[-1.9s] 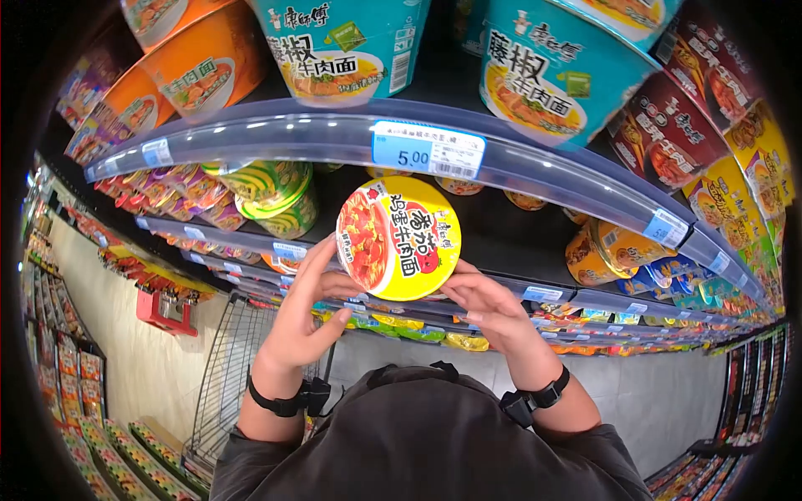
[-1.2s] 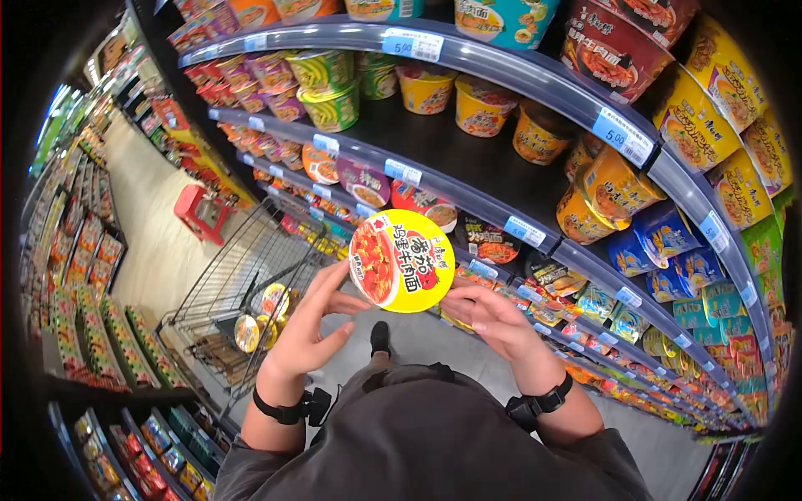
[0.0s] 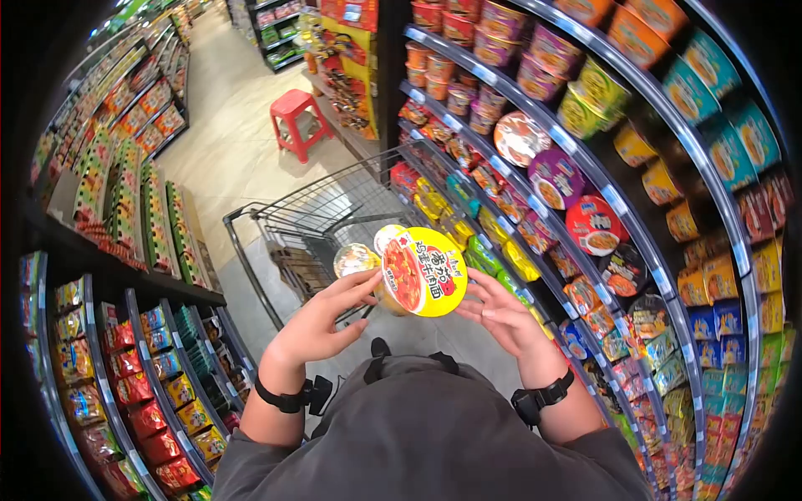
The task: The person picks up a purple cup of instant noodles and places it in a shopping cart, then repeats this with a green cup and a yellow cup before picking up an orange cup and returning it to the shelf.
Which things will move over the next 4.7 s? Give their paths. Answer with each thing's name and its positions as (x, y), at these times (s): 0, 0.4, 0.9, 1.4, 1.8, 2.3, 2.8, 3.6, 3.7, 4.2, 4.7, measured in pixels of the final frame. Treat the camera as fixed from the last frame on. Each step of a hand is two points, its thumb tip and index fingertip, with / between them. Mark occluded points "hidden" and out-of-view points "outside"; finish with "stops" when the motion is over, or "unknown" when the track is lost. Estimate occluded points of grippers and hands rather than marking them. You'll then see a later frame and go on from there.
yellow tomato beef noodle cup: (422, 272) (354, 275) (326, 260) (347, 218) (380, 232) (394, 241) (390, 225) stops
orange braised beef noodle cup: (353, 262) (353, 262) (353, 262) (353, 262) (353, 262) (353, 262) (357, 257) (350, 261) (346, 253) (320, 200) (368, 218)
left hand: (361, 327)/(384, 274) (296, 325)/(304, 278) (273, 308)/(278, 266) (305, 234)/(306, 207) (359, 221)/(356, 218) (381, 229)/(373, 230) (347, 243)/(343, 238) (337, 259)/(331, 250) (332, 254)/(327, 245) (292, 222)/(291, 187) (352, 263)/(341, 194)
right hand: (487, 310)/(465, 270) (396, 298)/(382, 269) (358, 266)/(348, 245) (378, 205)/(369, 199) (399, 214)/(396, 215) (411, 223)/(409, 225) (384, 221)/(380, 224) (367, 258)/(366, 264) (363, 249)/(362, 256) (365, 190)/(359, 199) (433, 213)/(414, 214)

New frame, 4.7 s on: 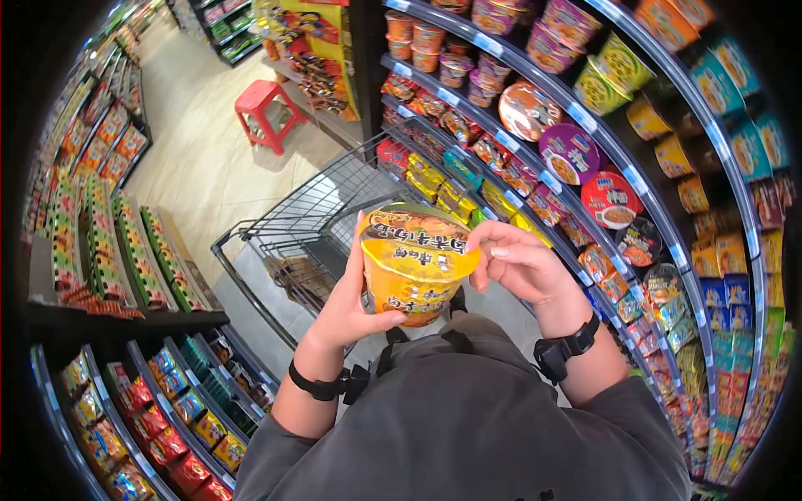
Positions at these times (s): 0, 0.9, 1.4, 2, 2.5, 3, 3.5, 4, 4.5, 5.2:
orange braised beef noodle cup: (416, 261) (652, 274) (679, 278) (702, 246) (700, 222) stops
left hand: (407, 318)/(363, 220) (654, 300)/(644, 232) (667, 306)/(680, 251) (687, 267)/(690, 229) (688, 233)/(692, 195) (684, 231)/(689, 203) (681, 233)/(694, 200) (651, 244)/(663, 215) (611, 251)/(623, 215) (336, 319)/(313, 284)
right hand: (498, 248)/(471, 248) (667, 324)/(661, 292) (679, 329)/(684, 294) (704, 309)/(710, 274) (702, 274)/(709, 244) (700, 272)/(707, 246) (702, 306)/(702, 281) (678, 312)/(673, 290) (661, 304)/(652, 283) (534, 317)/(508, 292)

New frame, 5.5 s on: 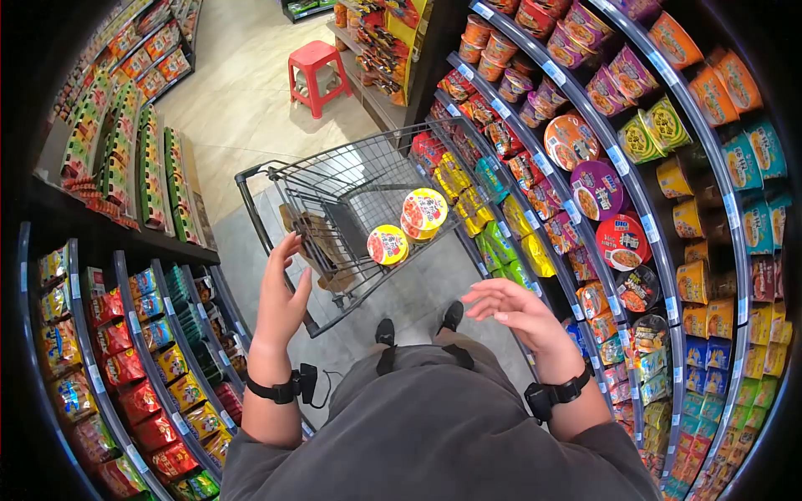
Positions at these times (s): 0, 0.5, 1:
left hand: (308, 272)/(294, 233) (328, 238)/(319, 204) (394, 207)/(389, 199)
right hand: (498, 315)/(475, 285) (490, 246)/(473, 233) (462, 203)/(453, 202)

